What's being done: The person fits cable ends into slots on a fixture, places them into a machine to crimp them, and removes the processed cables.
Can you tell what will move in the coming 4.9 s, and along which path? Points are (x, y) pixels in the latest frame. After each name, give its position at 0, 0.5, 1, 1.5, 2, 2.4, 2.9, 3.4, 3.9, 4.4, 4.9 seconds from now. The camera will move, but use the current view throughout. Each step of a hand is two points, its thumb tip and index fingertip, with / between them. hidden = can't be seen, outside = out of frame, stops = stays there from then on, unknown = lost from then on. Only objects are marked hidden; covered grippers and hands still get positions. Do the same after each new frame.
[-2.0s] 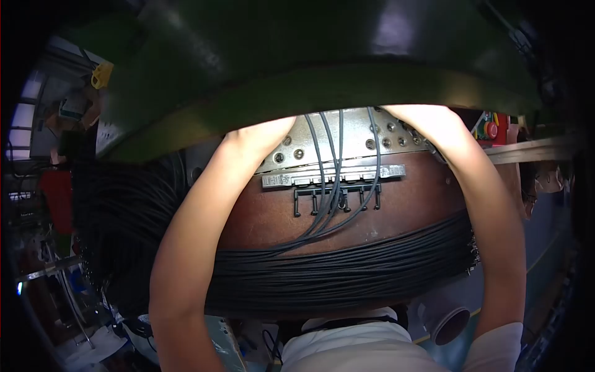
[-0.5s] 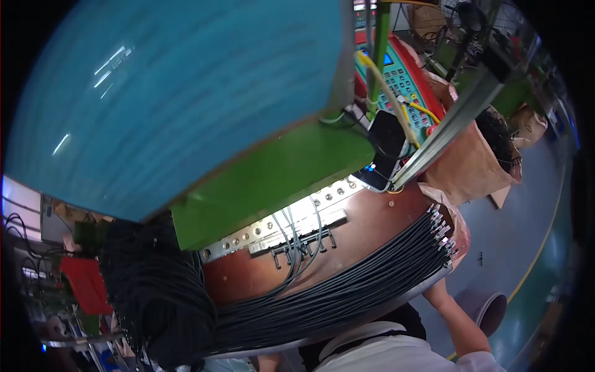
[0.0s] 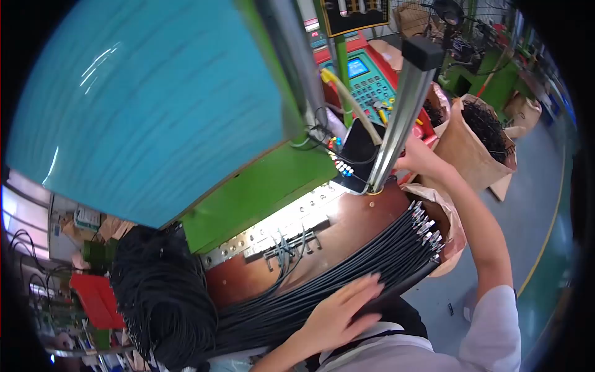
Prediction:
slotted metal fixture bar: (288, 239) (288, 239) (288, 239) (288, 239) (288, 239) (288, 239) (284, 240) (317, 254) (321, 256) stops
black plastic comb-shaped runner: (292, 249) (292, 249) (289, 256) (457, 216) hidden hidden hidden hidden hidden hidden hidden
bunch of four black cables: hidden hidden hidden hidden (366, 276) (323, 292) (306, 296) (308, 298) (297, 296) (306, 295) (312, 297)
left hand: (377, 321)/(379, 287) (284, 318)/(265, 291) (266, 307)/(261, 301) (296, 306)/(292, 301) (360, 301)/(371, 306) (328, 306)/(344, 306) (310, 305)/(328, 303) (308, 307)/(328, 305) (300, 306)/(327, 310) (308, 307)/(334, 314) (291, 321)/(324, 336)
right hand: (391, 159)/(388, 122) (386, 155)/(384, 122) (315, 248)/(312, 236) (475, 198)/(474, 188) (355, 149)/(348, 146) (375, 136)/(368, 128) (303, 242)/(297, 228) (319, 272)/(310, 265) (306, 268)/(307, 263) (309, 274)/(310, 265) (324, 267)/(319, 262)

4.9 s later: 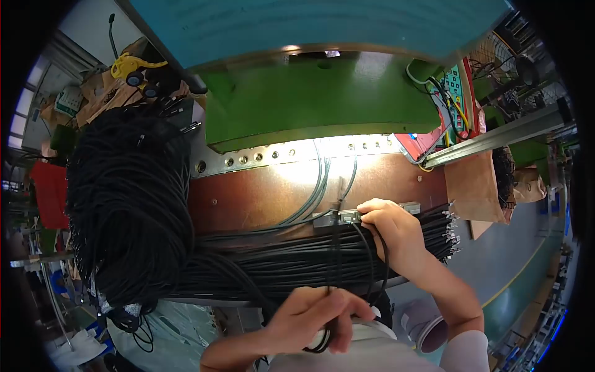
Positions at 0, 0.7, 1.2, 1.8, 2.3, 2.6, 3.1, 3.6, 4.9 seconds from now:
slotted metal fixture bar: (366, 215) (363, 215) (365, 215) (364, 214) (363, 213) (363, 213) (363, 213) (352, 215) hidden
slotted metal fixture bar: hidden hidden hidden hidden hidden hidden (324, 128) (341, 168) (341, 168)
black plastic comb-shaped runner: hidden hidden hidden hidden hidden hidden (331, 138) (346, 174) (346, 174)
bunch of four black cables: (324, 186) (324, 186) (324, 186) (324, 186) (331, 176) (322, 178) hidden hidden hidden
bunch of four black cables: (355, 260) (378, 258) (381, 257) (387, 250) (388, 255) (388, 255) (388, 255) (367, 262) (337, 194)
left hand: (340, 292)/(365, 316) (382, 294)/(401, 294) (385, 287)/(406, 287) (390, 292)/(389, 258) (332, 109)/(352, 122) (326, 108)/(346, 124) (87, 252)/(104, 278) (331, 255)/(334, 242) (289, 106)/(287, 98)
right hand: (366, 226)/(367, 218) (393, 220)/(397, 215) (393, 220)/(397, 216) (404, 217)/(404, 212) (407, 203)/(398, 193) (342, 84)/(342, 80) (353, 141)/(349, 128) (372, 215)/(366, 201) (361, 106)/(359, 97)

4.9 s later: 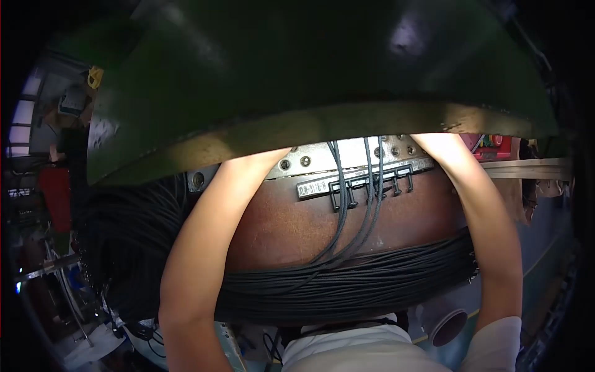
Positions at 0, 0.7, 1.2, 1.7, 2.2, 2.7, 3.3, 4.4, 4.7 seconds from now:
slotted metal fixture bar: (366, 179) (366, 179) (366, 179) (366, 179) (366, 179) (368, 188) (370, 267) (371, 264) (372, 260)
black plastic comb-shaped runner: (372, 188) (372, 188) (372, 188) (372, 188) (512, 237) hidden hidden hidden hidden
bunch of four black cables: (358, 205) (349, 219) stops
bunch of four black cables: hidden hidden hidden hidden hidden hidden (368, 290) (347, 318) (357, 310)
left hand: (298, 100)/(294, 91) (266, 305)/(264, 297) (267, 302)/(262, 288) (392, 356)/(415, 320) (292, 288)/(291, 271) (343, 335)/(332, 313) (373, 310)/(388, 307) (336, 337)/(363, 324) (354, 324)/(367, 338)
right hand: (391, 103)/(388, 90) (433, 277)/(442, 261) (427, 276)/(428, 266) (409, 233)/(413, 206) (498, 259)/(516, 235) (399, 191)/(399, 171) (413, 274)/(416, 265) (378, 286)/(380, 275) (381, 286)/(378, 278)

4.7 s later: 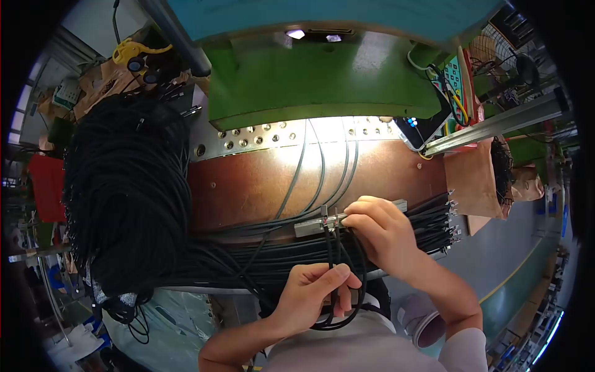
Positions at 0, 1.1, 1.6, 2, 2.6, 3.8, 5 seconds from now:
slotted metal fixture bar: hidden hidden hidden hidden hidden (314, 105) (327, 159)
black plastic comb-shaped runner: hidden hidden hidden hidden hidden (312, 116) (333, 180)
bunch of four black cables: (330, 184) (330, 184) (315, 184) (305, 195) (308, 201) (242, 307) hidden
bunch of four black cables: (342, 256) (379, 254) (367, 259) (371, 258) (371, 258) (371, 258) (309, 172)
left hand: (341, 266)/(355, 285) (374, 245)/(374, 266) (307, 112)/(322, 114) (313, 124)/(327, 146) (321, 125)/(331, 141) (154, 228)/(164, 259) (314, 75)/(321, 88)
right hand: (361, 232)/(358, 220) (393, 218)/(397, 214) (395, 223)/(393, 216) (342, 141)/(340, 141) (345, 137)/(344, 143) (332, 118)/(332, 112) (336, 67)/(329, 60)

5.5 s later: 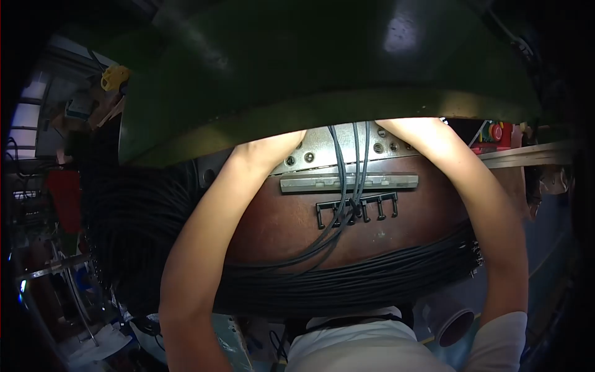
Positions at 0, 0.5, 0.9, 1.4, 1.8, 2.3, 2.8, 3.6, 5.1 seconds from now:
slotted metal fixture bar: (350, 183) (350, 183) (350, 183) (350, 183) (350, 183) (350, 183) (333, 166) (376, 242) (368, 246)
black plastic comb-shaped runner: (357, 208) (357, 208) (357, 208) (357, 208) (357, 208) (503, 248) hidden hidden hidden
bunch of four black cables: (350, 195) (346, 209) stops
bunch of four black cables: hidden hidden hidden hidden hidden hidden hidden (336, 290) (375, 294)
left hand: (305, 101)/(304, 93) (259, 232)/(244, 191) (273, 303)/(269, 293) (275, 301)/(267, 288) (391, 344)/(400, 297) (308, 282)/(302, 270) (455, 306)/(445, 318) (338, 307)/(359, 305) (338, 317)/(373, 286)
right hand: (370, 94)/(370, 87) (493, 204)/(499, 179) (429, 271)/(434, 259) (430, 273)/(435, 263) (392, 223)/(406, 192) (509, 233)/(515, 217) (371, 161)/(361, 149) (369, 266)/(360, 254) (404, 241)/(407, 240)

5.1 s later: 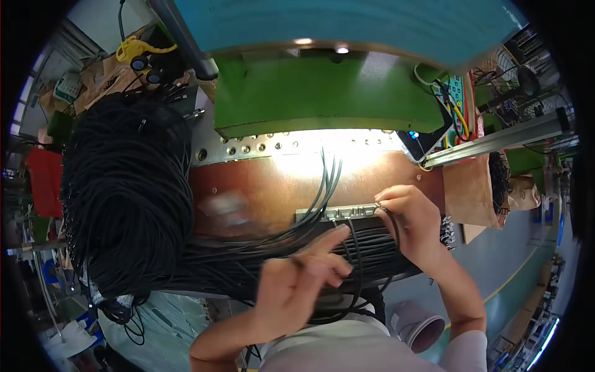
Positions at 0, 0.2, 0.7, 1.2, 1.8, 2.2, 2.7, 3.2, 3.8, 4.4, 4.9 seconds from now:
bunch of four black cables: (327, 186) (327, 186) (327, 186) (328, 184) (312, 215) (325, 193) (325, 196) (330, 208) hidden hidden hidden
bunch of four black cables: (356, 256) (353, 253) (370, 253) (370, 251) (370, 251) (370, 251) (370, 251) (370, 251) (370, 251) (310, 179) (328, 186)
left hand: (330, 259)/(356, 244) (354, 269)/(379, 277) (357, 257)/(362, 265) (318, 133)/(326, 130) (328, 153)/(338, 172) (336, 140)/(347, 154) (343, 110)/(356, 123) (325, 124)/(339, 139) (60, 196)/(68, 211) (311, 89)/(321, 100) (301, 98)/(299, 94)
right hand: (379, 214)/(381, 209) (374, 216)/(378, 212) (392, 214)/(395, 210) (391, 198)/(384, 188) (345, 142)/(350, 157) (357, 140)/(363, 141) (346, 118)/(351, 115) (340, 114)/(342, 114) (370, 192)/(366, 166) (335, 93)/(333, 88) (354, 104)/(353, 98)

